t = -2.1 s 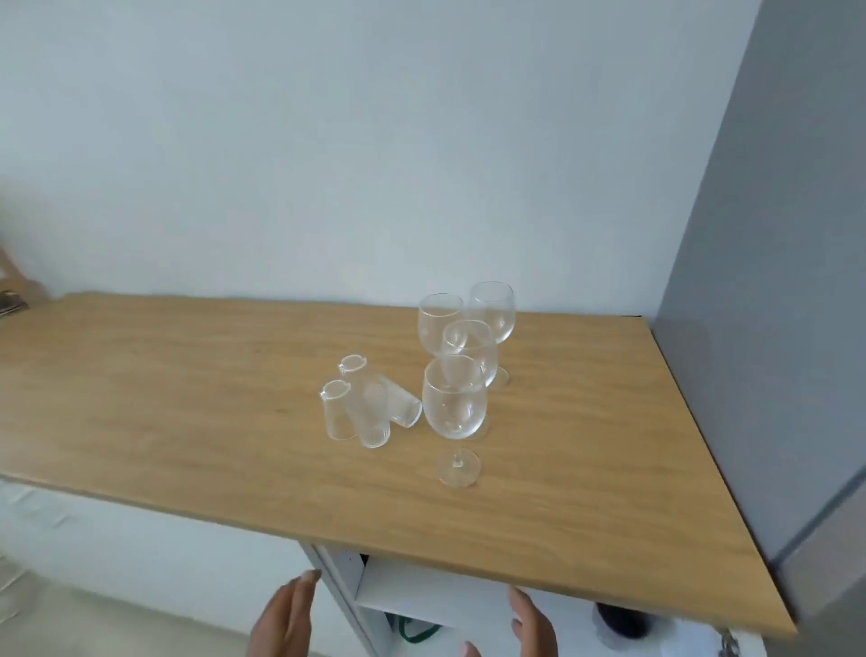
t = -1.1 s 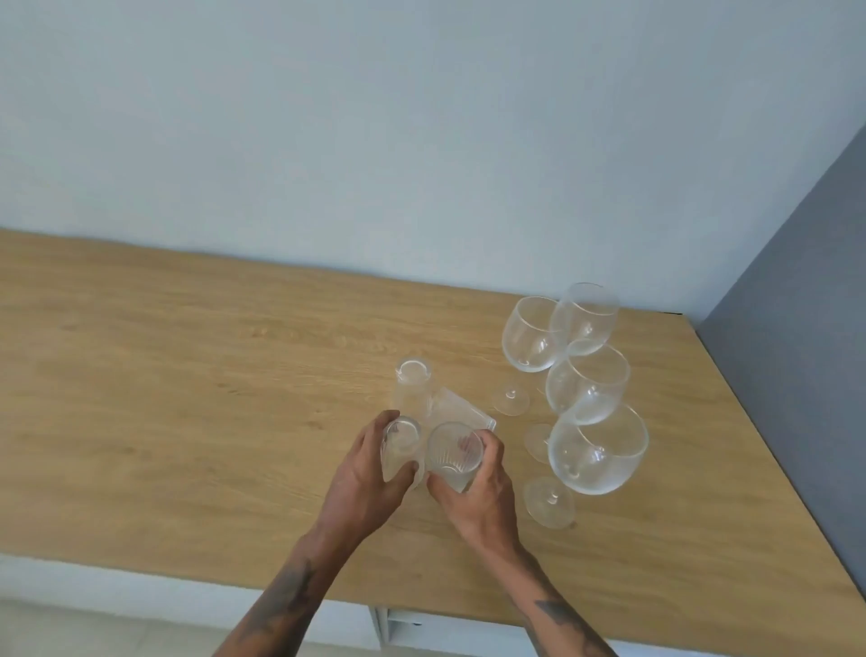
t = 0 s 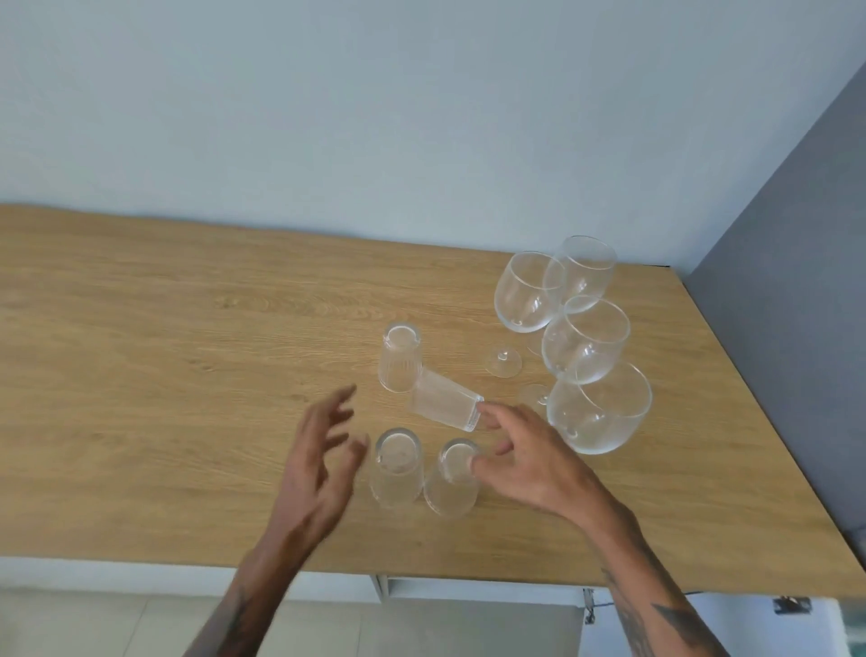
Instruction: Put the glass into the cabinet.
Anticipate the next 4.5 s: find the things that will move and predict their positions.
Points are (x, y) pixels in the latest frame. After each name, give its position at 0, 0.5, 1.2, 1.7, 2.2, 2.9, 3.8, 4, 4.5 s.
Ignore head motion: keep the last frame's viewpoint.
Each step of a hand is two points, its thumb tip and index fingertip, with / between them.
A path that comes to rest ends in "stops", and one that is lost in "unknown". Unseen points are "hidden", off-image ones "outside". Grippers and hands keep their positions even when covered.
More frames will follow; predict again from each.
ribbed glass tumbler: (399, 358) (401, 362) (399, 403) (425, 413) stops
ribbed glass tumbler: (448, 400) (442, 399) (453, 415) (456, 418) stops
wine glass: (598, 410) (598, 410) (598, 410) (598, 410) (668, 415) (667, 422) stops
wine glass: (586, 340) (586, 340) (586, 340) (585, 339) (576, 375) (578, 413) stops
wine glass: (528, 291) (528, 291) (528, 291) (528, 291) (528, 291) (528, 291) (571, 338) (576, 341) (575, 344)
wine glass: (580, 274) (580, 274) (580, 274) (580, 274) (580, 274) (580, 274) (637, 341) (644, 343) (652, 347)
left hand: (363, 429)/(357, 384) (392, 364)/(412, 321) (405, 396)/(415, 363) (571, 336)/(587, 309) (577, 388)/(573, 384) (549, 289)/(518, 237) (599, 345)/(585, 297) (600, 349)/(586, 300) (555, 320)/(545, 276)
right hand: (467, 461)/(474, 400) (454, 434)/(463, 387) (470, 415)/(439, 368) (578, 427)/(648, 346) (660, 444)/(695, 367) (688, 282)/(696, 251) (632, 339)/(633, 293) (638, 342)/(638, 298) (673, 282)/(687, 224)

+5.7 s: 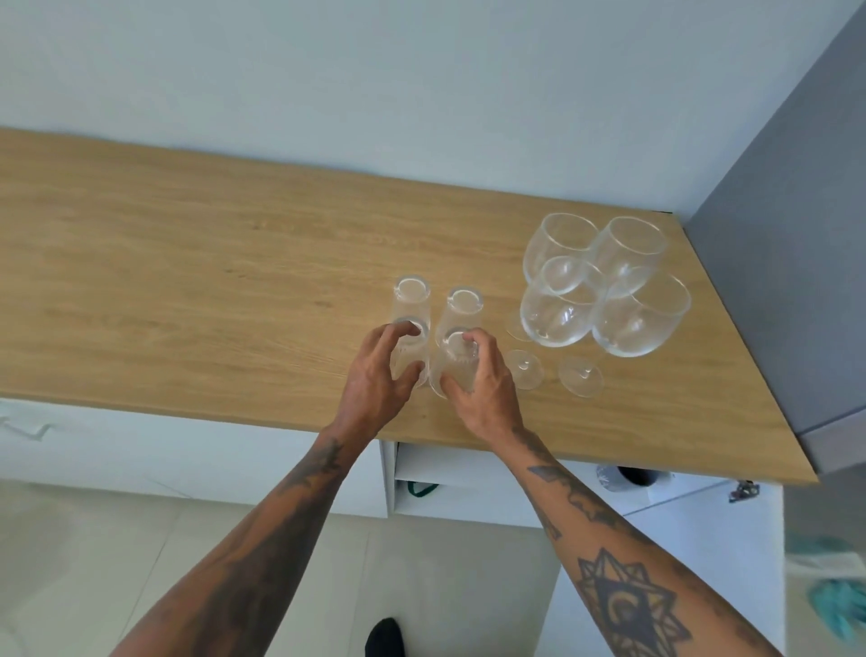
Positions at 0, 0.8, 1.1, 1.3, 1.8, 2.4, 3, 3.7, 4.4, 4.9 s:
ribbed glass tumbler: (410, 354) (554, 364) (607, 478) (564, 536) (469, 495) (461, 403) hidden hidden hidden hidden
ribbed glass tumbler: (456, 363) (645, 325) (679, 433) (631, 494) (521, 488) (485, 410) hidden hidden hidden hidden
ribbed glass tumbler: (411, 302) (411, 302) (411, 302) (411, 302) (411, 302) (411, 302) (411, 302) (411, 302) (409, 324) (469, 369)
ribbed glass tumbler: (461, 312) (461, 312) (461, 312) (461, 312) (461, 312) (461, 312) (461, 312) (461, 312) (452, 326) (542, 357)
left hand: (420, 367)/(415, 334) (582, 373)/(570, 309) (637, 480)/(623, 422) (584, 539)/(567, 492) (481, 501)/(466, 475) (467, 409)/(461, 389) (456, 466)/(442, 439) (379, 344)/(363, 316) (424, 336)/(410, 295) (500, 385)/(476, 328)
right hand: (443, 379)/(465, 337) (621, 357)/(693, 281) (664, 464)/(726, 392) (621, 519)/(663, 456) (510, 502)/(530, 471) (479, 417)/(492, 396) (481, 465)/(501, 438) (437, 350)/(462, 305) (440, 334)/(459, 302) (531, 375)/(571, 327)

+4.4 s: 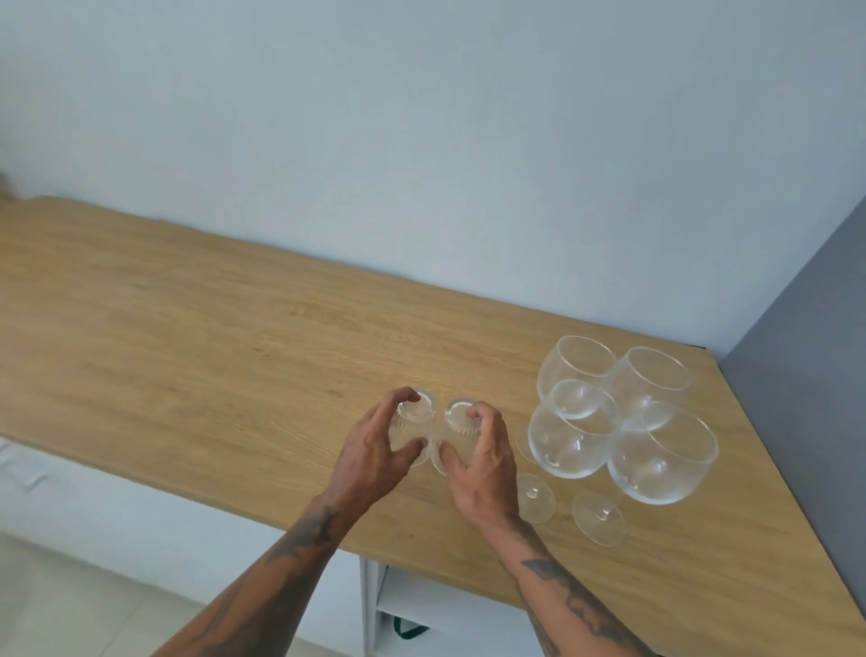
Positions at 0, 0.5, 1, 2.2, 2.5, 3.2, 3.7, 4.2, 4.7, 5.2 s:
ribbed glass tumbler: (411, 427) (450, 489) outside (454, 570) (452, 574) (465, 592) stops
ribbed glass tumbler: (456, 436) (548, 501) outside (487, 581) (488, 586) (502, 607) stops
wine glass: (660, 455) (660, 455) (660, 455) (660, 455) (660, 455) (660, 455) (660, 455) (651, 455) (763, 470) outside
wine glass: (572, 429) (572, 429) (572, 429) (572, 429) (572, 429) (572, 429) (572, 429) (564, 428) (621, 445) (769, 633)
left hand: (424, 443)/(416, 396) (484, 517)/(462, 446) outside (461, 585)/(454, 553) (453, 598)/(446, 556) outside/(522, 644) (615, 477)/(552, 387) (623, 466)/(567, 378) (731, 530)/(641, 395) outside/(824, 590)
right hand: (442, 443)/(465, 412) (521, 511)/(569, 461) outside (478, 589)/(500, 572) (481, 594)/(505, 569) outside (701, 493)/(764, 435) (638, 475)/(705, 424) (764, 516)/outside outside

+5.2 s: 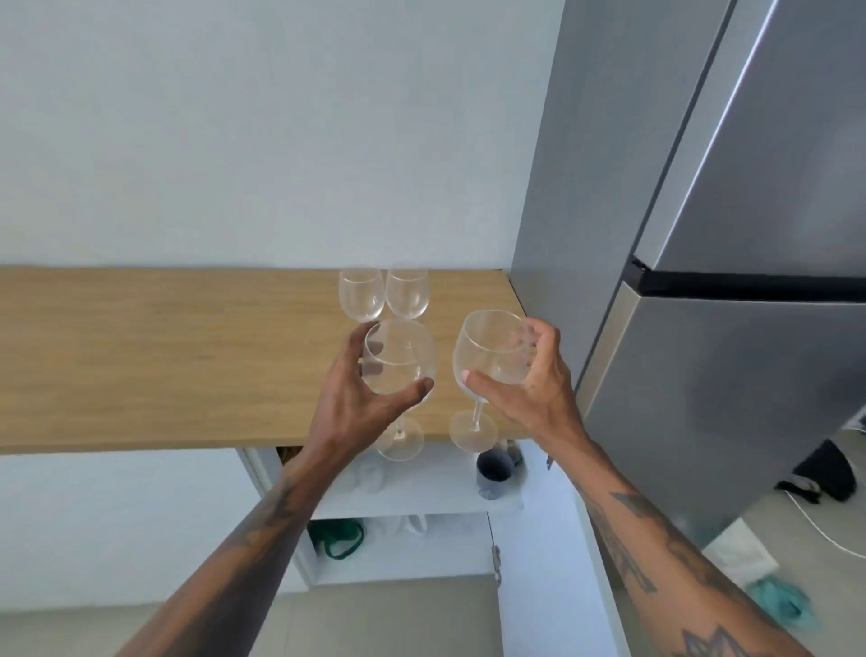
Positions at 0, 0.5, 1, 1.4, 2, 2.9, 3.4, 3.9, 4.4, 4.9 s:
wine glass: (492, 355) (496, 475) (463, 488) (454, 435) (448, 417) hidden hidden hidden hidden hidden
wine glass: (398, 362) (399, 494) (406, 486) (410, 436) (410, 422) hidden hidden hidden hidden hidden
wine glass: (361, 294) (361, 294) (361, 294) (361, 294) (361, 294) (361, 294) (361, 294) (362, 288) (387, 274) (419, 421)
wine glass: (407, 293) (407, 293) (407, 293) (407, 293) (407, 293) (407, 293) (407, 293) (409, 287) (459, 271) (501, 414)
left hand: (432, 383)/(379, 318) (428, 521)/(383, 460) (424, 502)/(392, 468) (426, 451)/(398, 425) (426, 435)/(389, 403) (388, 368)/(376, 344) (374, 294)/(336, 260) (381, 300)/(352, 266) (418, 292)/(373, 236) (454, 447)/(401, 376)
right hand: (465, 377)/(517, 323) (468, 504)/(513, 450) (442, 505)/(478, 475) (436, 446)/(465, 426) (434, 427)/(469, 403) (469, 357)/(497, 327) (403, 287)/(435, 254) (388, 301)/(418, 262) (433, 287)/(476, 237) (473, 439)/(522, 379)

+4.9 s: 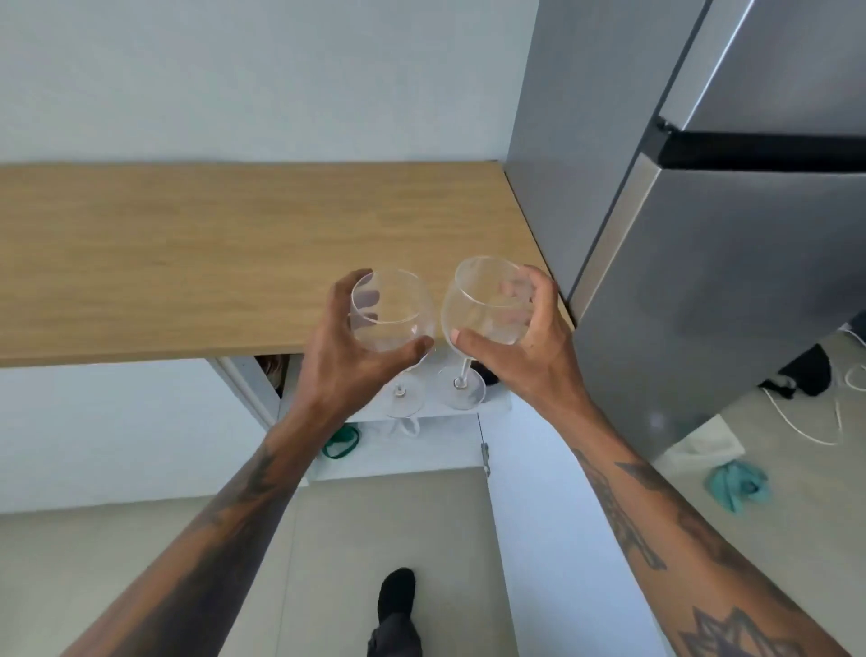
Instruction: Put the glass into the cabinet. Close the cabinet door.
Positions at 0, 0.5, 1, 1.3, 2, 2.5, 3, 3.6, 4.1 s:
wine glass: (392, 316) (401, 411) (400, 367) (399, 357) (398, 367) (398, 367) (398, 367) hidden hidden
wine glass: (487, 306) (468, 403) (446, 365) (440, 356) (438, 366) (438, 366) (438, 366) hidden hidden
white cabinet door: (568, 535) (568, 535) (568, 535) (568, 535) (568, 535) (502, 525) (429, 526) (411, 450) (401, 434)
left hand: (432, 342)/(371, 265) (423, 428)/(387, 386) (419, 380)/(387, 353) (418, 369)/(384, 342) (446, 450)/(451, 444) (510, 529)/(516, 478) (410, 504)/(415, 472) (343, 454)/(356, 399) (343, 425)/(349, 371)
right hand: (455, 334)/(513, 266) (448, 422)/(484, 382) (429, 382)/(462, 354) (424, 372)/(455, 344) (446, 401)/(460, 385) (505, 461)/(502, 451) (440, 436)/(456, 397) (409, 415)/(425, 358) (403, 396)/(397, 359)

